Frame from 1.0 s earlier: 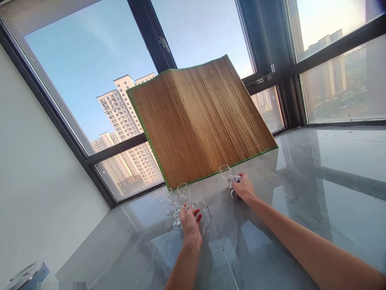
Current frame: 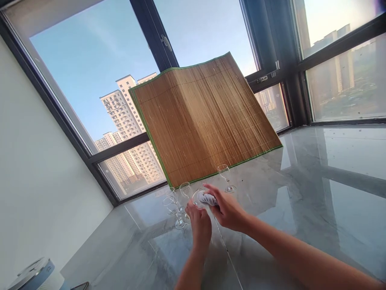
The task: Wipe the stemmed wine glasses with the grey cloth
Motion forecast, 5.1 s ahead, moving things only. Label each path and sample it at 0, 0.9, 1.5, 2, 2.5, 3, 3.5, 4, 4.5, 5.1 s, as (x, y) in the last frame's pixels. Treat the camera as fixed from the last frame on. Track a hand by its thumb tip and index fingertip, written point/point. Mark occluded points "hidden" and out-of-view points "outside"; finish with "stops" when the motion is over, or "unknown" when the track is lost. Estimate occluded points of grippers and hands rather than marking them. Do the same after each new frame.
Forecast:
grey cloth: (208, 199) (214, 202) (215, 207) (221, 193) (218, 210) (226, 191) (224, 194) (226, 203) (228, 212) (233, 205)
clear stemmed wine glass: (198, 200) (206, 200) (205, 203) (206, 199) (191, 197) (214, 192) (214, 197) (220, 194) (226, 192) (232, 184)
left hand: (203, 210)/(197, 199) (213, 208)/(201, 197) (212, 208)/(204, 199) (208, 198)/(207, 204) (182, 197)/(198, 194) (197, 196)/(203, 197) (204, 197)/(208, 201) unknown
right hand: (212, 206)/(203, 186) (221, 205)/(206, 188) (211, 197)/(203, 183) (217, 183)/(216, 172) (212, 204)/(210, 196) (221, 182)/(222, 176) (221, 190)/(219, 179) unknown

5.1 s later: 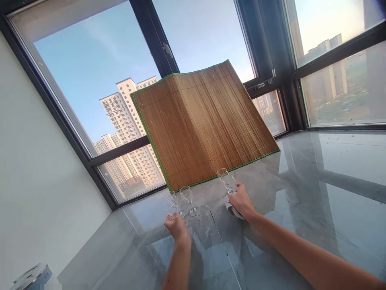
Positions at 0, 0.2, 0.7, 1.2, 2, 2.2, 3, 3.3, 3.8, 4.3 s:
grey cloth: (232, 209) (230, 206) (214, 202) (207, 206) (207, 206) (207, 203) (205, 211) (205, 212) (215, 193) (209, 210)
clear stemmed wine glass: (171, 209) (171, 209) (194, 205) (199, 208) (203, 207) (201, 205) (202, 211) (202, 212) (200, 203) (204, 207)
left hand: (178, 216)/(170, 213) (178, 214)/(171, 211) (193, 214)/(191, 200) (196, 217)/(195, 204) (197, 216)/(200, 203) (196, 216)/(197, 201) (196, 219)/(198, 207) (198, 220)/(200, 206) (201, 214)/(196, 202) (206, 213)/(202, 202)
right hand: (231, 196)/(237, 186) (232, 196)/(240, 187) (217, 201)/(217, 192) (209, 214)/(205, 194) (216, 208)/(205, 190) (215, 205)/(209, 185) (213, 216)/(203, 197) (213, 219)/(202, 202) (219, 196)/(217, 178) (209, 216)/(204, 194)

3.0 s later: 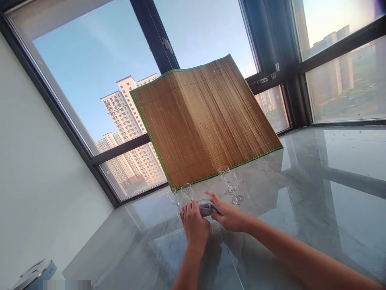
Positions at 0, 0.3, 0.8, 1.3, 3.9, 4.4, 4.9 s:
grey cloth: (206, 209) (206, 209) (216, 191) (210, 207) (202, 208) (206, 202) (210, 211)
clear stemmed wine glass: (203, 209) (203, 209) (201, 200) (205, 204) (223, 189) (220, 188) (212, 184)
left hand: (197, 216)/(199, 204) (199, 217)/(201, 204) (202, 211)/(197, 199) (207, 211)/(203, 200) (207, 207)/(204, 195) (214, 216)/(211, 212) (191, 205)/(188, 203)
right hand: (214, 213)/(204, 194) (214, 216)/(203, 200) (220, 193)/(218, 175) (210, 213)/(205, 191) (209, 215)/(201, 199) (211, 208)/(203, 193) (217, 216)/(207, 200)

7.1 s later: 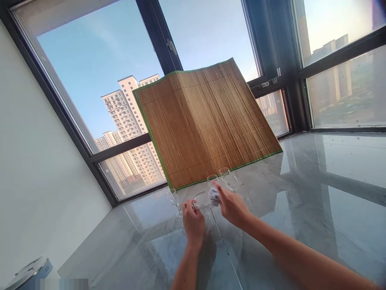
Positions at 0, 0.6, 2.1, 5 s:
grey cloth: (214, 196) (209, 205) (206, 208) (201, 219)
left hand: (194, 209)/(197, 202) (190, 211)/(195, 202) (197, 208)/(201, 210) unknown
right hand: (222, 201)/(212, 183) (208, 209)/(207, 187) (209, 212)/(205, 187) (207, 228)/(199, 201)

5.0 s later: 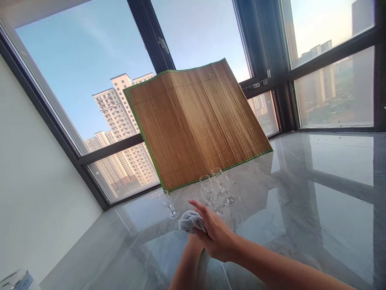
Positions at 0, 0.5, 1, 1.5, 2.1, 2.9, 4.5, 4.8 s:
grey cloth: (191, 222) (192, 223) (194, 219) (209, 223) (210, 222) (210, 219) stops
right hand: (198, 231)/(189, 203) (196, 234)/(188, 205) (198, 227)/(191, 202) (218, 223)/(207, 211) (221, 223)/(210, 209) (219, 221)/(209, 208) (215, 223)/(207, 208) (216, 224)/(209, 211)

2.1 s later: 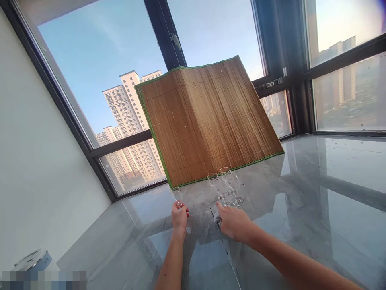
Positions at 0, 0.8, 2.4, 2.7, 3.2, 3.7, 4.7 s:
grey cloth: (218, 220) (217, 217) (214, 218) (215, 218) (210, 216) (203, 222) (211, 201)
clear stemmed wine glass: (177, 197) (179, 197) (181, 199) (181, 199) (182, 198) (192, 195) (199, 202)
left hand: (186, 205)/(181, 201) (187, 205)/(183, 202) (189, 203)/(186, 203) (189, 204)/(187, 203) (189, 204)/(187, 203) (189, 204)/(190, 198) (189, 206)/(194, 203)
right hand: (229, 222)/(218, 208) (227, 220)/(216, 206) (223, 221)/(214, 207) (224, 222)/(216, 209) (217, 219)/(208, 203) (213, 229)/(203, 205) (218, 205)/(211, 182)

